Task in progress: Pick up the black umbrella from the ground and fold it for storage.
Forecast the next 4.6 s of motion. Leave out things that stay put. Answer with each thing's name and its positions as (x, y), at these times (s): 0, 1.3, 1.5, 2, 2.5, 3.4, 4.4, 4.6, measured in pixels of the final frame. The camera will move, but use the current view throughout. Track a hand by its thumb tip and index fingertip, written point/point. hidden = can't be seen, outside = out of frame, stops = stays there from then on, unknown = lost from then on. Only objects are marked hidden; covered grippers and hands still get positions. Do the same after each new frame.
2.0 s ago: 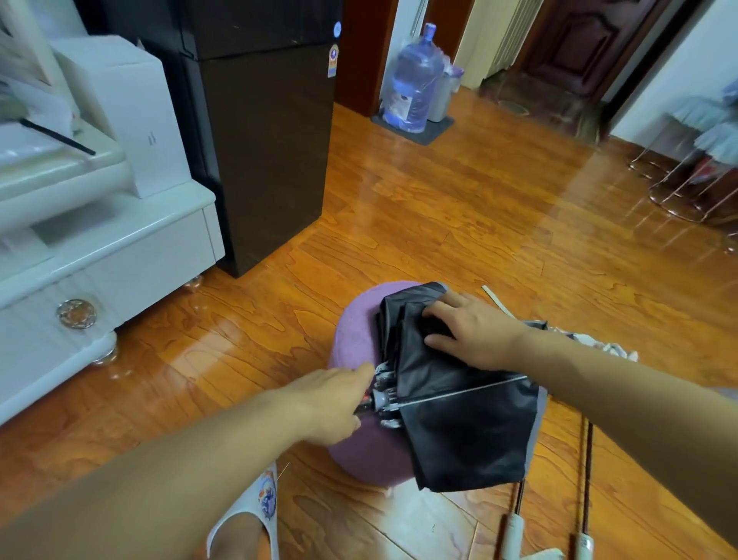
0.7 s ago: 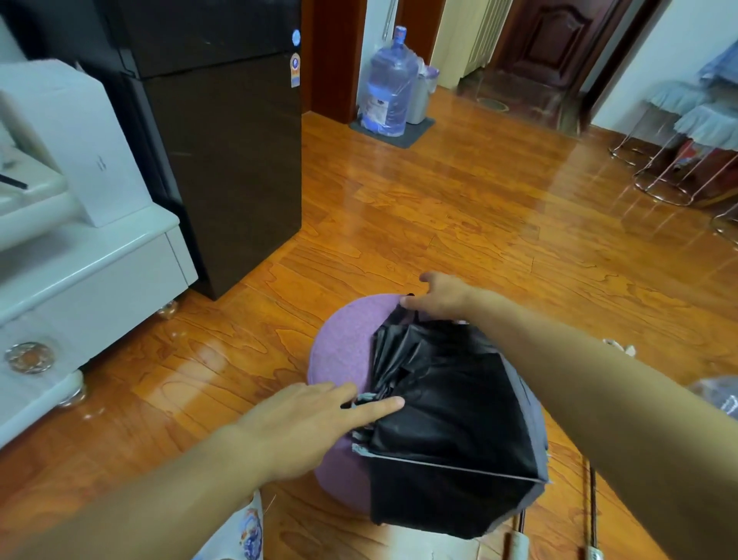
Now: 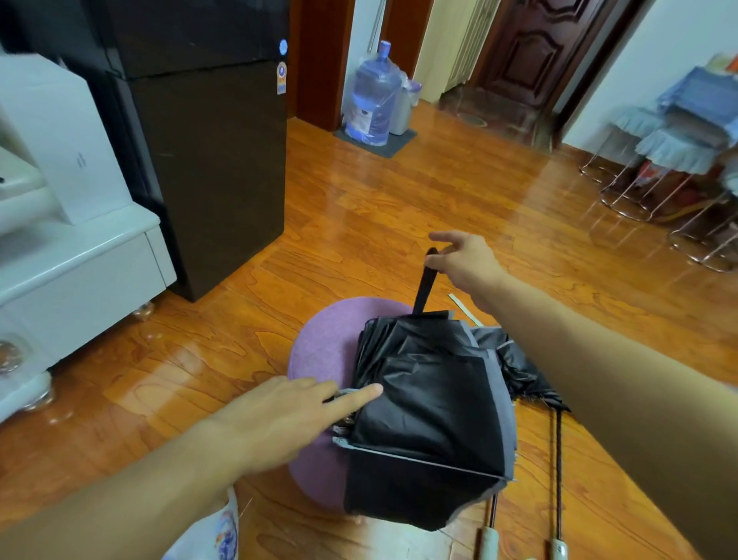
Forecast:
black folding umbrella: (422, 408) (421, 395) (446, 353) (527, 344) (524, 347) (401, 394) (417, 380) (421, 377)
left hand: (301, 415)/(382, 380) (337, 414)/(350, 358) (371, 425)/(366, 382) (461, 469)/(446, 457) (484, 411)/(439, 463) (376, 426)/(354, 478) (438, 431)/(458, 464) (436, 478)/(421, 514)
right hand: (427, 259)/(432, 240) (509, 497)/(513, 489) (529, 458)/(529, 479) (561, 392)/(529, 408) (527, 385)/(527, 398) (473, 412)/(465, 389) (451, 462)/(445, 481) (472, 462)/(485, 473)

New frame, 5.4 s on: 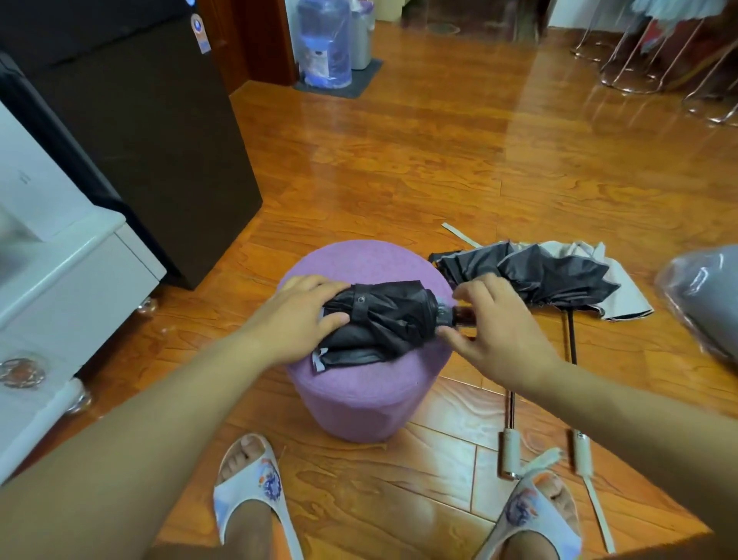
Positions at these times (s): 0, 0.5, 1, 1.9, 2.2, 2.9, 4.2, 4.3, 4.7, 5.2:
left hand: (347, 312)/(346, 282) (349, 311)/(364, 293) (337, 299)/(338, 302) (339, 293)/(340, 296) (337, 307)/(334, 292) (332, 295)/(327, 302) (340, 315)/(335, 283) (341, 317)/(336, 285) (344, 314)/(347, 276) (342, 310)/(349, 283)
right hand: (440, 333)/(452, 302) (415, 324)/(420, 319) (428, 323)/(427, 327) (401, 360)/(431, 349) (412, 332)/(421, 334) (419, 322)/(418, 318) (425, 290)/(426, 304) (415, 297)/(425, 300) (425, 292)/(432, 305) (473, 331)/(478, 312)

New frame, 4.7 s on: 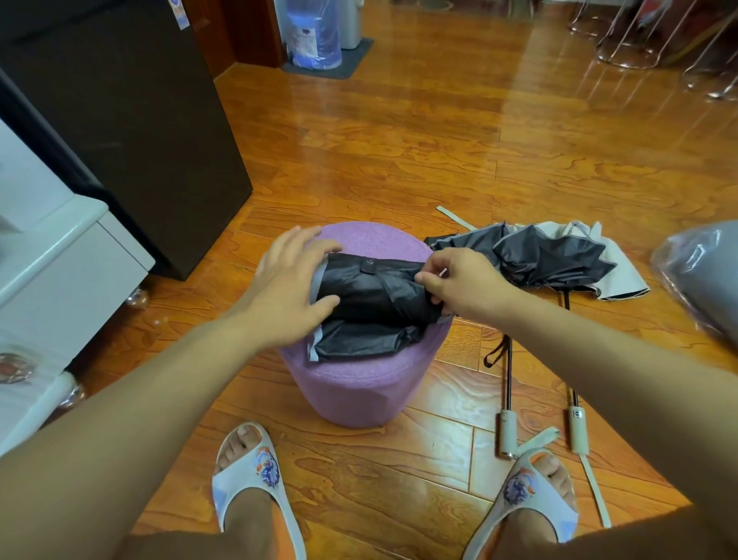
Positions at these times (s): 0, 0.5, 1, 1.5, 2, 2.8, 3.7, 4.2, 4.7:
left hand: (335, 297)/(337, 257) (333, 293)/(339, 264) (351, 360)/(348, 333) (323, 324)/(316, 324) (335, 314)/(325, 312) (313, 349)/(314, 348) (314, 350)/(313, 349) (313, 345)/(310, 344) (313, 344)/(308, 345)
right hand: (418, 272)/(425, 285) (468, 310)/(473, 292) (414, 326)/(403, 297) (408, 333)/(417, 332) (427, 321)/(425, 313) (424, 341)/(419, 334) (426, 331)/(431, 331) (433, 334)/(431, 324) (428, 330)/(415, 304)

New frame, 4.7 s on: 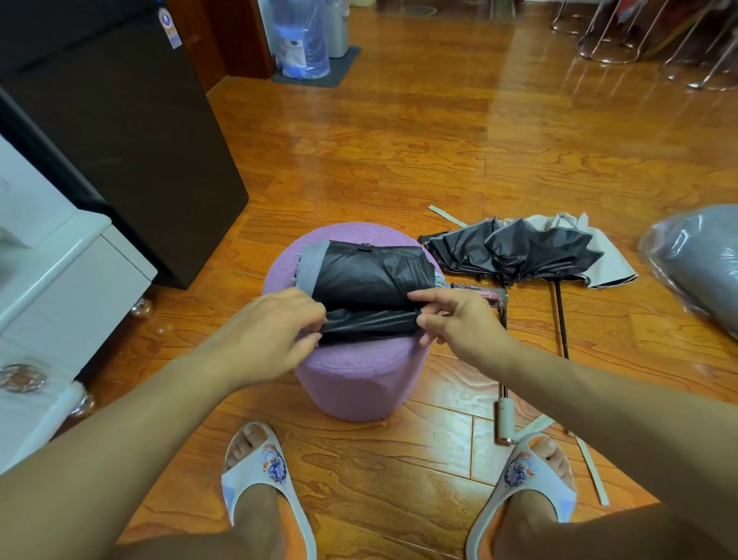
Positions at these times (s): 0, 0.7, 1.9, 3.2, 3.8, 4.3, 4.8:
black folding umbrella: (371, 284) (373, 286) (373, 285) (375, 284) (373, 300) stops
left hand: (313, 337)/(308, 338) (350, 359)/(349, 336) (334, 323)/(326, 321) (340, 244)/(335, 252) (337, 265)/(325, 267) (343, 294)/(354, 283) (337, 308)/(337, 284)
right hand: (420, 320)/(407, 296) (401, 327)/(418, 326) (421, 301)/(416, 311) (472, 311)/(463, 295) (434, 290)/(434, 262) (395, 287)/(392, 278) (405, 377)/(405, 333)

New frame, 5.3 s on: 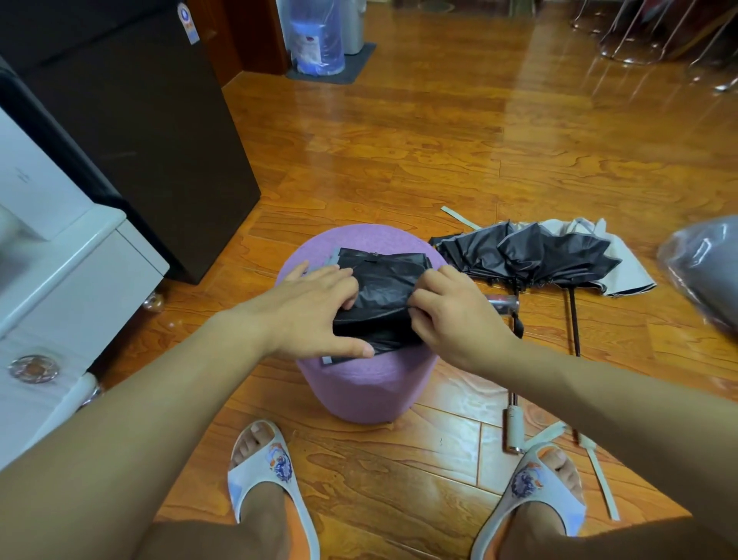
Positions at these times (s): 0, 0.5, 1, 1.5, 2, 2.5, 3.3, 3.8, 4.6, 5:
black folding umbrella: (382, 294) (382, 298) (381, 296) (381, 293) (385, 298) (383, 304) (383, 316) (380, 318) (371, 315) (365, 308)
left hand: (369, 348)/(340, 314) (349, 284)/(343, 286) (341, 279)/(352, 279) (360, 309)/(350, 289) (345, 297)/(345, 285) (338, 315)/(332, 271) (333, 344)/(343, 283) (327, 339)/(337, 284) (326, 345)/(327, 285) (322, 333)/(323, 270)
right hand: (412, 304)/(417, 308) (416, 311)/(421, 304) (421, 287)/(424, 283) (407, 331)/(415, 320) (473, 321)/(477, 306) (455, 320)/(451, 310) (463, 328)/(461, 307) (451, 318)/(446, 308) (444, 320)/(436, 298) (401, 322)/(400, 308)

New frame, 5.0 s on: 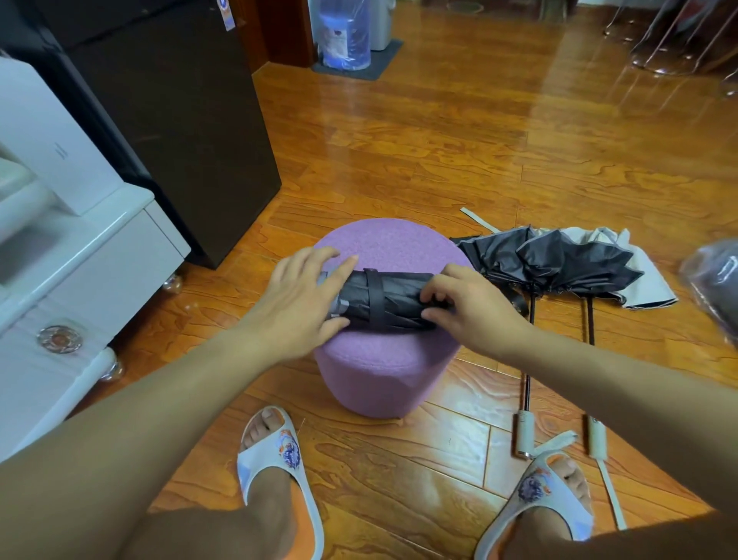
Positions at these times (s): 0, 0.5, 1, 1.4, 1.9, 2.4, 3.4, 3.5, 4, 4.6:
left hand: (345, 322)/(350, 260) (351, 285)/(344, 277) (341, 298)/(341, 294) (335, 290)/(335, 294) (358, 296)/(353, 283) (346, 313)/(338, 307) (351, 308)/(338, 300) (354, 302)/(343, 299) (345, 285)/(342, 281) (341, 324)/(344, 285)
right hand: (424, 317)/(424, 303) (424, 309)/(428, 297) (421, 300)/(422, 291) (424, 289)/(429, 294) (425, 273)/(429, 282) (417, 316)/(419, 311) (420, 302)/(427, 299) (423, 297)/(428, 298) (413, 296)/(427, 293) (435, 288)/(433, 269)

